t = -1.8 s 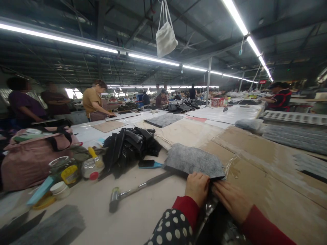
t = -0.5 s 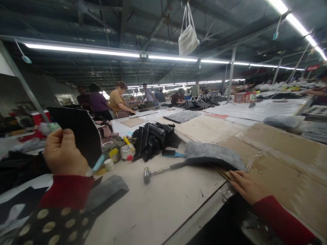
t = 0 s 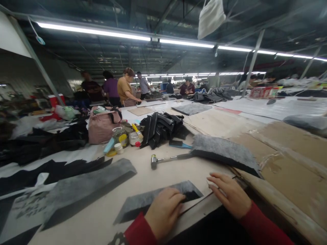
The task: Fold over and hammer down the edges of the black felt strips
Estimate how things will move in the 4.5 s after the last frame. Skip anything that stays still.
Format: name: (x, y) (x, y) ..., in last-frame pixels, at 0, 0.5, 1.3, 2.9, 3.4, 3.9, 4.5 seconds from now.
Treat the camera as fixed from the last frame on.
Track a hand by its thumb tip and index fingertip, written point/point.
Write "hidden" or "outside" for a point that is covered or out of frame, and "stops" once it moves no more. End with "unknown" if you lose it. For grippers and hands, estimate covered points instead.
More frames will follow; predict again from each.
black felt strip with grey backing: (155, 199) (161, 192) (130, 207) stops
left hand: (181, 206)/(186, 201) (160, 200)/(164, 197) (125, 177)/(130, 174) (126, 179)/(131, 176) (127, 184)/(130, 178) (122, 183)/(129, 179) (121, 183)/(126, 177)
right hand: (211, 186)/(206, 180) (175, 203)/(173, 204) (139, 179)/(136, 176) unknown

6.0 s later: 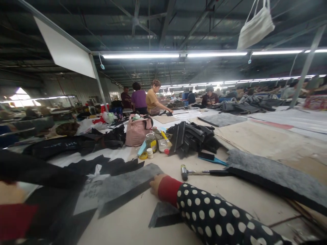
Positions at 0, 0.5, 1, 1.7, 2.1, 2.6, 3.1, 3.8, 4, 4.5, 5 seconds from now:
black felt strip with grey backing: (169, 212) (169, 212) (169, 212) (169, 212) (169, 212) (169, 212) (169, 212) (169, 212) (169, 212) (192, 202) (197, 203)
narrow black insert strip: hidden (66, 237) (177, 236) (194, 203) (194, 211) (196, 211) (191, 212) (191, 212) (191, 212) (190, 212) (194, 211)
right hand: (151, 193)/(153, 189) (140, 176)/(129, 198) (199, 213)/(192, 214) (222, 196)/(227, 203) (220, 201)/(228, 205) (219, 202)/(228, 206) (220, 201)/(229, 207) (219, 203)/(229, 209) (222, 202)/(224, 195) (230, 205)/(222, 204) (205, 226)/(195, 213)

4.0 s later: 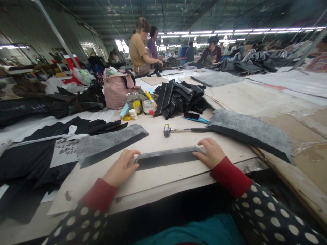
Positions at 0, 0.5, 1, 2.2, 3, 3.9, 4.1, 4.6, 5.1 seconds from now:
narrow black insert strip: (167, 160) (165, 160) (169, 159) (161, 159) (159, 160) (160, 159) (160, 159) (161, 158) (157, 157)
left hand: (138, 164)/(141, 155) (127, 167)/(134, 166) (164, 163)/(172, 162) (194, 157)/(198, 159) (194, 159)/(201, 154) (197, 159)/(204, 153) (198, 160)/(203, 154) (196, 156)/(200, 154) (195, 155)/(197, 152)
right hand: (195, 152)/(198, 147) (202, 153)/(195, 153) (176, 168)/(170, 160) (202, 151)/(198, 150) (207, 156)/(200, 153) (205, 158)/(201, 157) (206, 159)/(200, 156) (205, 157)/(201, 156) (212, 162)/(204, 162)

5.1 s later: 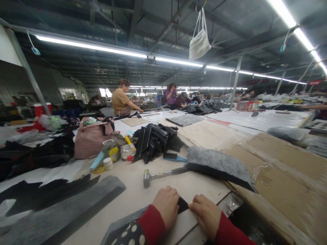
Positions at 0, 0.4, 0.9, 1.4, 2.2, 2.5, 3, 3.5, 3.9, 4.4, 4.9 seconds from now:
black felt strip with grey backing: (141, 215) (142, 213) (144, 210) (145, 208) (144, 208) (141, 208) (164, 203) (162, 208) (157, 208) (149, 215) (144, 216)
narrow black insert strip: (136, 223) (137, 222) (135, 220) (136, 217) (137, 216) (136, 214) (164, 209) (162, 212) (157, 215) (149, 220) (144, 221)
left hand: (179, 206)/(180, 202) (177, 208)/(176, 193) (173, 198)/(174, 195) (172, 196)/(174, 192) (171, 196)/(173, 199) (168, 197)/(173, 198) (157, 201)/(164, 198) (158, 203)/(165, 204) (146, 206)/(154, 203) (146, 207)/(153, 206) (134, 214)/(142, 211)
right hand: (198, 211)/(190, 213) (179, 194)/(180, 197) (179, 194)/(180, 196) (183, 193)/(176, 191) (180, 195)/(177, 197) (178, 198)/(177, 199) (174, 196)/(169, 195) (170, 204)/(170, 205) (166, 203)/(163, 201) (155, 209)/(158, 208) (153, 210)/(146, 211)

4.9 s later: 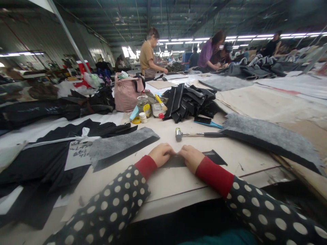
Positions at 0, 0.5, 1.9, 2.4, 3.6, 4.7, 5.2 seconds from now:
black felt strip with grey backing: (176, 159) (172, 158) (204, 193) (198, 191) (201, 193) stops
narrow black insert strip: (176, 163) (172, 163) (202, 195) (197, 192) (199, 194) stops
left hand: (168, 156)/(175, 156) (161, 156)/(167, 152) (175, 159)/(178, 148) (172, 155)/(176, 151) (171, 152)/(174, 154) (176, 155)/(180, 154) (177, 155)/(181, 156)
right hand: (185, 157)/(178, 157) (178, 157)/(176, 157) (191, 162)/(188, 158) (180, 157)/(175, 150) (180, 153)/(177, 154) (186, 151)/(183, 150) (189, 154)/(183, 155)

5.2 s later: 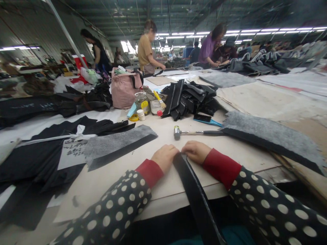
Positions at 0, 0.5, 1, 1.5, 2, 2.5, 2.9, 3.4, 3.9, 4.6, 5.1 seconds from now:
black felt strip with grey backing: (198, 195) (195, 196) (200, 201) (187, 164) (176, 160) (203, 164) (205, 165) (184, 160) (180, 164) (179, 160) (177, 138)
narrow black insert strip: (196, 196) (193, 197) (198, 203) (186, 166) (175, 162) (171, 161) (170, 162) (184, 164) (180, 167) (179, 161) (177, 139)
left hand: (175, 154)/(179, 155) (175, 157)/(181, 156) (175, 156)/(178, 151) (165, 151)/(169, 152) (164, 150)/(167, 149) (161, 151)/(166, 153) (163, 155)/(164, 156) (166, 154)/(168, 148) (174, 156)/(176, 157) (170, 152)/(171, 156) (163, 150)/(174, 144)
right hand: (187, 153)/(181, 154) (189, 156)/(183, 157) (187, 171)/(192, 169) (182, 157)/(179, 155) (174, 155)/(170, 152) (173, 155)/(170, 155) (172, 155)/(171, 156) (200, 165)/(199, 158) (188, 159)/(186, 160) (188, 154)/(189, 156) (199, 137)/(196, 140)

